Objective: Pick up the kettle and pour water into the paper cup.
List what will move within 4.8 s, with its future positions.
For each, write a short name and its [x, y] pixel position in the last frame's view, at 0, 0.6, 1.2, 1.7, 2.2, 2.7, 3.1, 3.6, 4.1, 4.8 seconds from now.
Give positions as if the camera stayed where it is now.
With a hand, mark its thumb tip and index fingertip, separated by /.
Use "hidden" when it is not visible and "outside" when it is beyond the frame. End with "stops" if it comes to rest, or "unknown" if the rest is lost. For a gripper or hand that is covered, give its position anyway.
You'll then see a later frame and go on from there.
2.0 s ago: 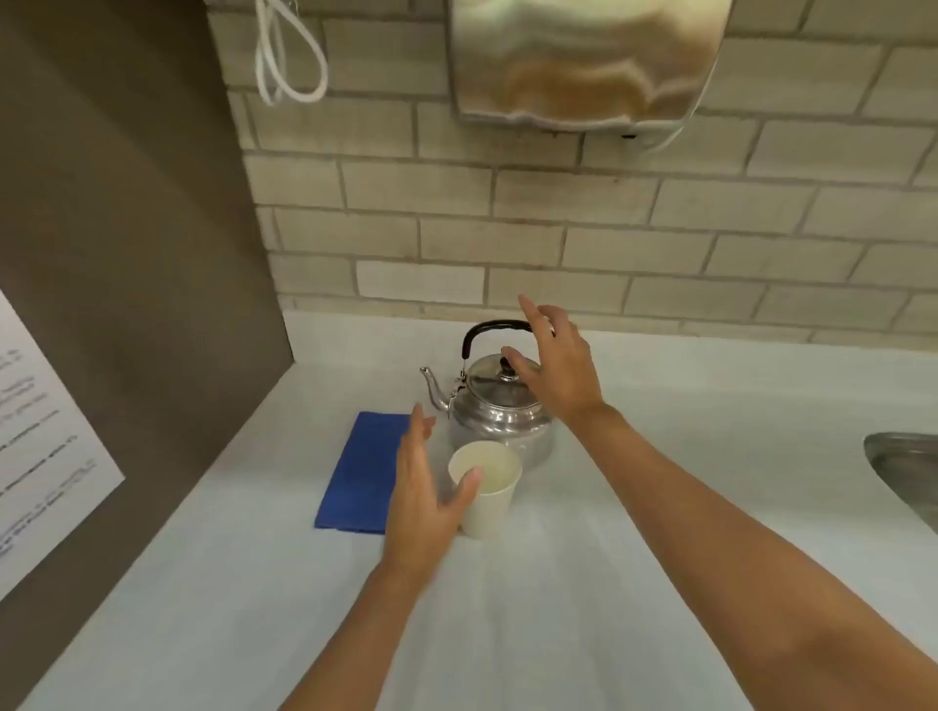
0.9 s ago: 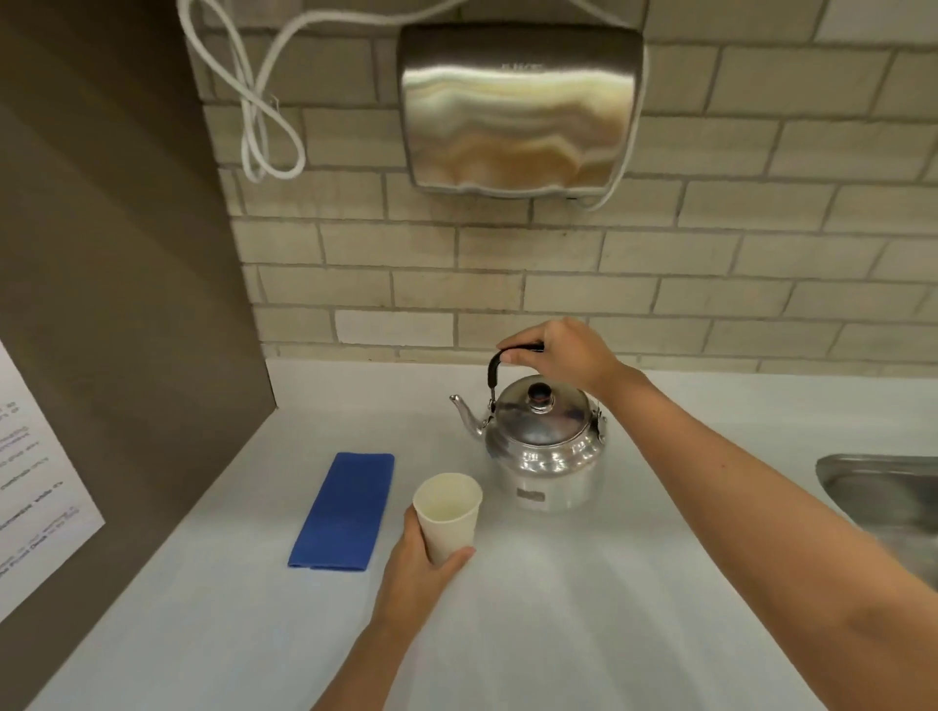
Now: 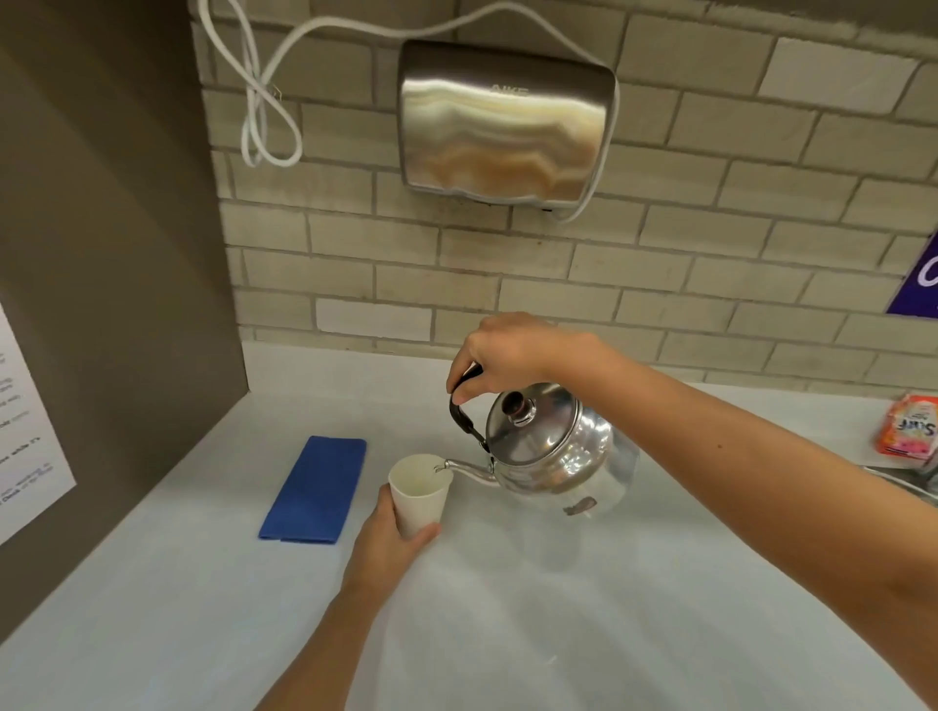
silver kettle with black handle: [558, 449] [555, 444] [558, 442] [557, 442] [557, 438] [557, 437] [557, 433] [555, 437] [557, 446] [482, 416]
right hand: [451, 397]/[446, 389] [439, 397]/[436, 387] [441, 398]/[438, 388] [441, 398]/[438, 387] [441, 393]/[438, 384] [439, 394]/[434, 385] [437, 391]/[434, 382] [439, 393]/[435, 386] [452, 395]/[448, 386] [464, 338]/[459, 333]

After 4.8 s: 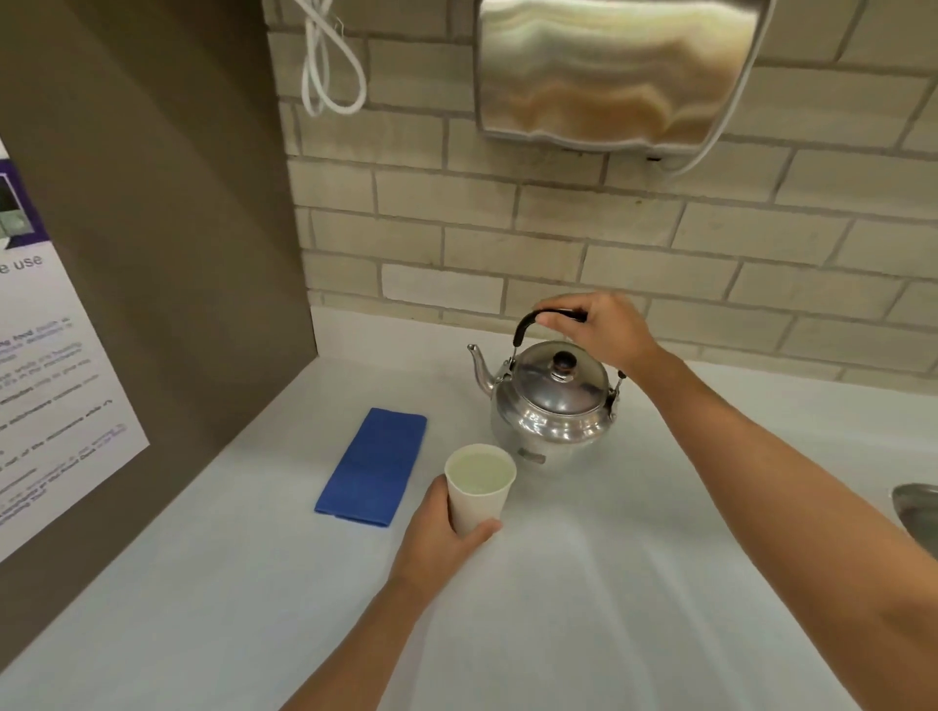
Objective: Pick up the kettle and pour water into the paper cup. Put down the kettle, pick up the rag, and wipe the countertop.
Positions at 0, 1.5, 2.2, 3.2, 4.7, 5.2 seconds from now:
silver kettle with black handle: [553, 405] [517, 421] stops
folded blue rag: [374, 466] [385, 466] [444, 678] [641, 614] [570, 608] [450, 707]
left hand: [504, 524]/[468, 471] [402, 440]/[405, 416] [459, 633]/[433, 574] [671, 572]/[617, 527] [593, 566]/[555, 524] [491, 658]/[443, 596]
right hand: [538, 317]/[533, 310] [578, 541]/[582, 510] [578, 541]/[584, 514] [698, 555]/[663, 529] [665, 510]/[643, 487] [629, 543]/[617, 514]

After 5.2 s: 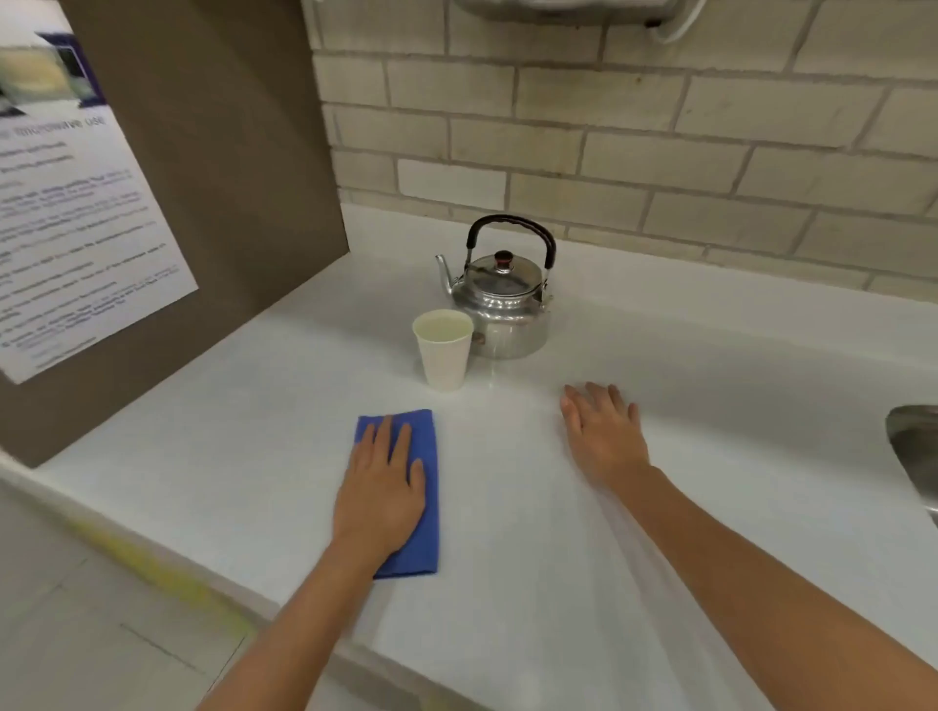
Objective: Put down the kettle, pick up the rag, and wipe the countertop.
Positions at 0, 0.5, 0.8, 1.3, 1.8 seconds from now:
folded blue rag: [394, 493] [350, 461] [270, 392] [372, 352] [384, 350]
left hand: [420, 454]/[400, 418] [373, 426]/[356, 394] [286, 366]/[270, 349] [387, 331]/[388, 307] [405, 332]/[408, 308]
right hand: [570, 403]/[572, 386] [536, 399]/[536, 390] [549, 383]/[550, 376] [540, 366]/[553, 360] [527, 360]/[546, 361]

